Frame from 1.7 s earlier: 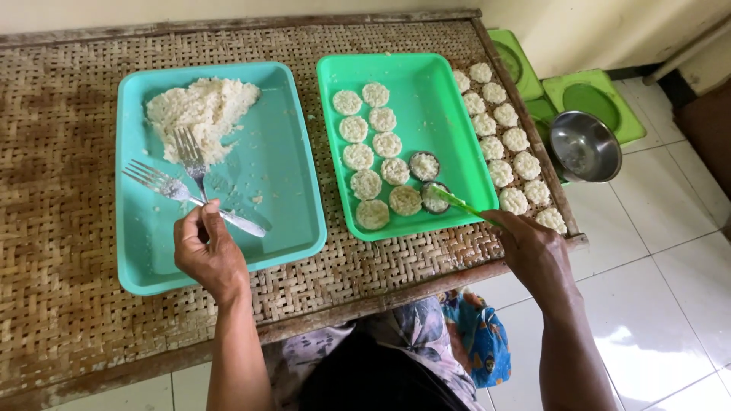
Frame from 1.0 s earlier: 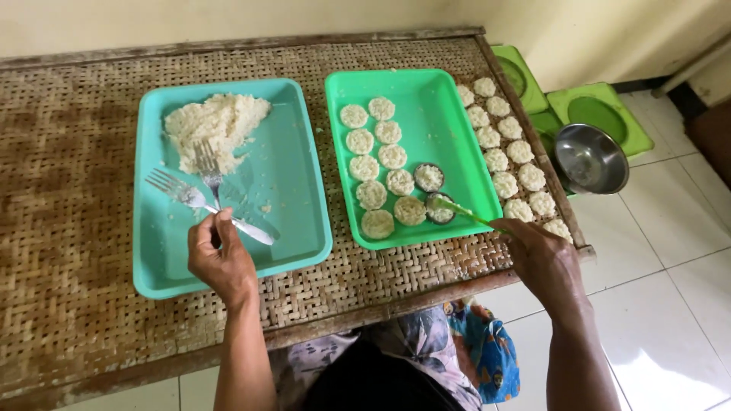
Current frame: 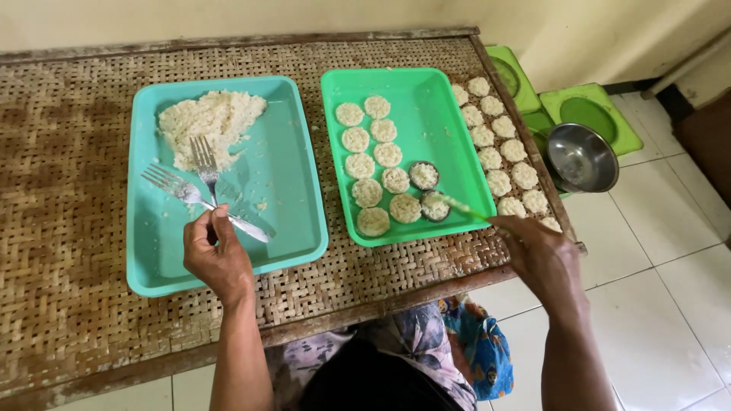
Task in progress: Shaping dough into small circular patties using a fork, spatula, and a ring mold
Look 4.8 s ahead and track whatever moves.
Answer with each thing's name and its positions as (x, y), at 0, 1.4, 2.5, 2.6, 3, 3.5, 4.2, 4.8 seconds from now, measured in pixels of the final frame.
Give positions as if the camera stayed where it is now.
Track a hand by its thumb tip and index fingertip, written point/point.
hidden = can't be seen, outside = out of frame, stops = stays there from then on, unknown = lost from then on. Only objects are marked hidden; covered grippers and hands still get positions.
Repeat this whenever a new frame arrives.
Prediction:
green plastic spatula: (467, 210) (289, 225) stops
metal fork: (211, 186) (372, 167) (402, 187) (406, 184) (408, 184) (410, 183) (410, 188) (410, 190)
metal fork: (206, 204) (361, 188) (470, 179) (470, 179) (468, 176) (479, 171) (473, 179) (474, 174)
left hand: (219, 213)/(223, 209) (372, 194)/(374, 192) (399, 195)/(400, 187) (397, 197)/(399, 190) (399, 199)/(399, 192) (404, 194)/(406, 189) (399, 198)/(400, 191) (400, 204)/(401, 197)
right hand: (504, 233)/(494, 226) (391, 241)/(391, 224) (500, 178)/(498, 175) (499, 179)/(496, 174) (498, 176)/(492, 171) (504, 175)/(498, 172) (498, 179)/(492, 175) (498, 177)/(493, 171)

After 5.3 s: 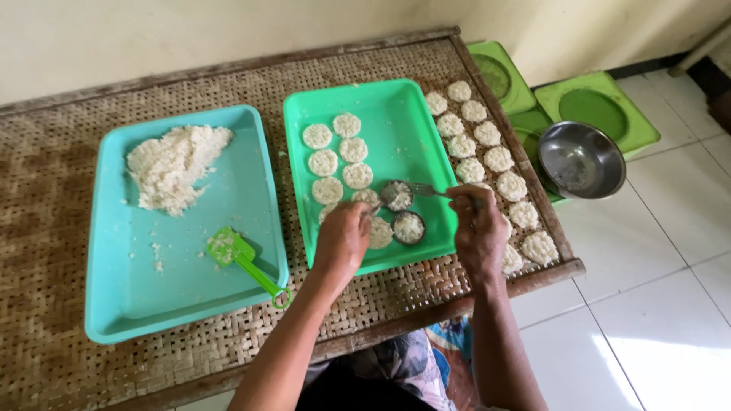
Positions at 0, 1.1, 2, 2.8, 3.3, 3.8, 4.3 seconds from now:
metal fork: (377, 205) (384, 236) (372, 242) (376, 247) (382, 250) (381, 244) (370, 243)
metal fork: (441, 194) (445, 218) (443, 230) (446, 224) (449, 228) (450, 228) (438, 224)
left hand: (367, 223)/(372, 214) (373, 249)/(376, 240) (359, 256)/(362, 248) (364, 259)/(367, 250) (371, 262)/(375, 252) (370, 256)/(373, 248) (360, 255)/(363, 246)
right hand: (466, 196)/(457, 191) (478, 207)/(473, 202) (475, 219)/(468, 214) (483, 212)/(476, 209) (491, 217)/(476, 217) (489, 213)/(479, 213) (473, 212)/(468, 209)

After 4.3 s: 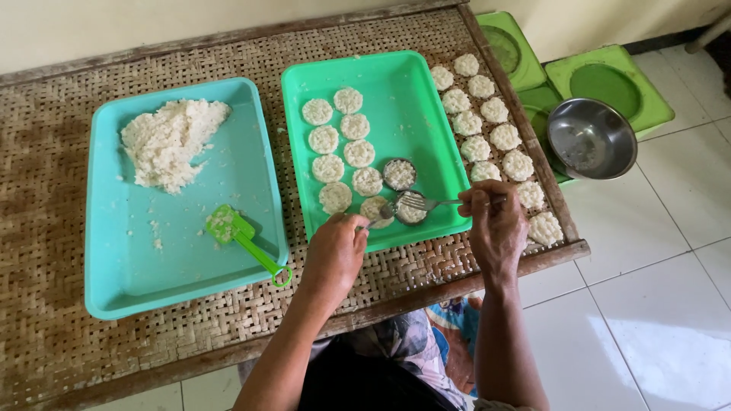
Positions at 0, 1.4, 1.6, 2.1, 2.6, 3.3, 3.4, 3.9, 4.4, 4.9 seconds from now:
metal fork: (445, 202) (441, 205) (449, 209) (446, 207) (446, 206) (448, 206) (444, 206) (459, 208) (443, 209) (443, 210)
right hand: (482, 190)/(477, 187) (467, 200)/(465, 198) (477, 204)/(475, 201) (475, 199)/(470, 197) (475, 197)/(471, 195) (479, 196)/(474, 195) (474, 197)/(468, 196) (492, 200)/(483, 197) (473, 203)/(464, 201) (472, 203)/(463, 202)

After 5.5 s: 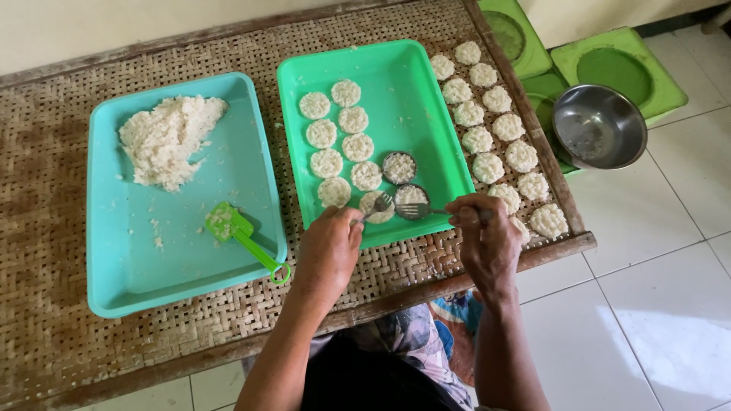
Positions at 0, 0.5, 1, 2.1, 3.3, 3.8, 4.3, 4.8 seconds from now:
metal fork: (371, 212) (385, 221) (384, 218) (381, 216) (382, 216) (389, 225) (383, 221) (392, 222)
metal fork: (439, 211) (456, 206) (458, 203) (449, 198) (464, 201) (464, 204) (456, 207) (466, 201)
left hand: (360, 227)/(361, 218) (372, 234)/(374, 225) (371, 232)/(374, 223) (370, 231)/(373, 222) (372, 231)/(374, 223) (379, 236)/(383, 228) (371, 235)/(373, 225) (382, 235)/(385, 226)
right hand: (471, 203)/(462, 202) (494, 203)/(486, 199) (497, 198)/(486, 196) (482, 189)/(473, 187) (501, 196)/(493, 193) (500, 202)/(491, 201) (492, 202)/(479, 201) (498, 197)/(489, 194)

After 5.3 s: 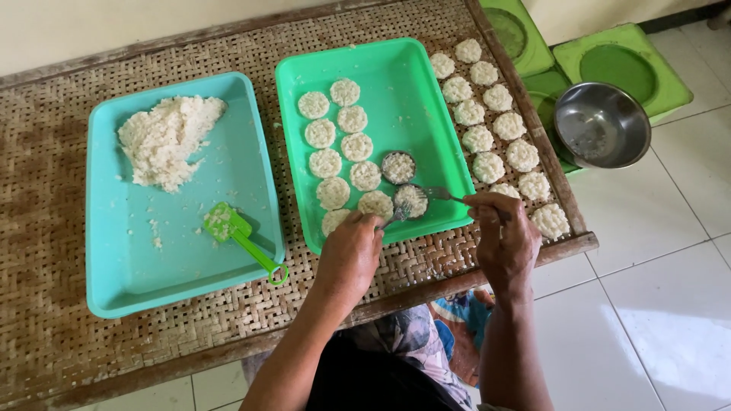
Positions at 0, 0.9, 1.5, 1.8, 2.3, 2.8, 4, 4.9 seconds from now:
metal fork: (388, 221) (376, 226) (250, 198) (227, 205) (230, 204) (215, 191) (223, 190) (225, 191)
metal fork: (458, 200) (388, 230) (241, 228) (219, 233) (222, 229) (211, 219) stops
dark ring mold: (410, 201) (410, 201) (410, 201) (413, 199) (416, 198) (427, 188) (400, 128) (399, 126)
left hand: (378, 234)/(381, 225) (357, 237)/(362, 237) (248, 225)/(257, 219) (229, 230)/(236, 221) (228, 227)/(236, 218) (217, 217)/(229, 215) (223, 212)/(228, 202) (225, 212)/(230, 204)
right hand: (488, 200)/(475, 199) (397, 259)/(386, 261) (433, 206)/(424, 183) (432, 194)/(419, 175) (428, 188)/(421, 167) (435, 175)/(435, 166) (415, 118)/(415, 116) (420, 151)/(419, 143)

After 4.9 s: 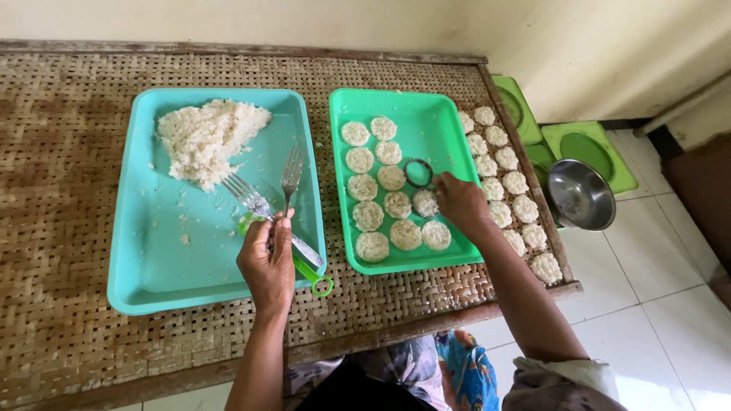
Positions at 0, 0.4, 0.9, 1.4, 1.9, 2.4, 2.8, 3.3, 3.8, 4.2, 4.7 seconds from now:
green plastic spatula: (283, 251) (283, 251) (283, 251) (283, 251) (283, 251) (269, 224) (273, 127) (260, 145) (256, 157) (373, 142) (457, 182)
metal fork: (288, 199) (289, 197) (286, 196) (284, 195) (164, 202) (158, 205) (155, 202) (159, 201) (166, 198) (172, 202) (177, 201)
metal fork: (273, 220) (274, 219) (272, 216) (269, 215) (168, 230) (159, 233) (153, 233) (156, 231) (162, 228) (167, 228) (174, 229)
dark ring mold: (426, 202) (427, 203) (418, 139) (413, 145) (407, 143) stops
small lump of white dough: hidden hidden hidden hidden hidden hidden (219, 114) (219, 114) (224, 115) (331, 114) (428, 161)
left hand: (286, 218)/(288, 212) (287, 218)/(291, 210) (283, 215)/(287, 209) (279, 214)/(286, 212) (174, 222)/(187, 225) (167, 225)/(174, 220) (165, 223)/(175, 225) (162, 225)/(175, 224) (170, 223)/(176, 216) (177, 224)/(182, 220) (184, 224)/(187, 214)
right hand: (439, 194)/(437, 187) (442, 196)/(439, 187) (433, 136)/(433, 131) (426, 142)/(427, 138) (333, 193)/(325, 187) (292, 236)/(280, 221) (296, 136)/(287, 126) (271, 144)/(266, 142) (272, 154)/(263, 150) (394, 151)/(384, 141) (471, 199)/(467, 183)

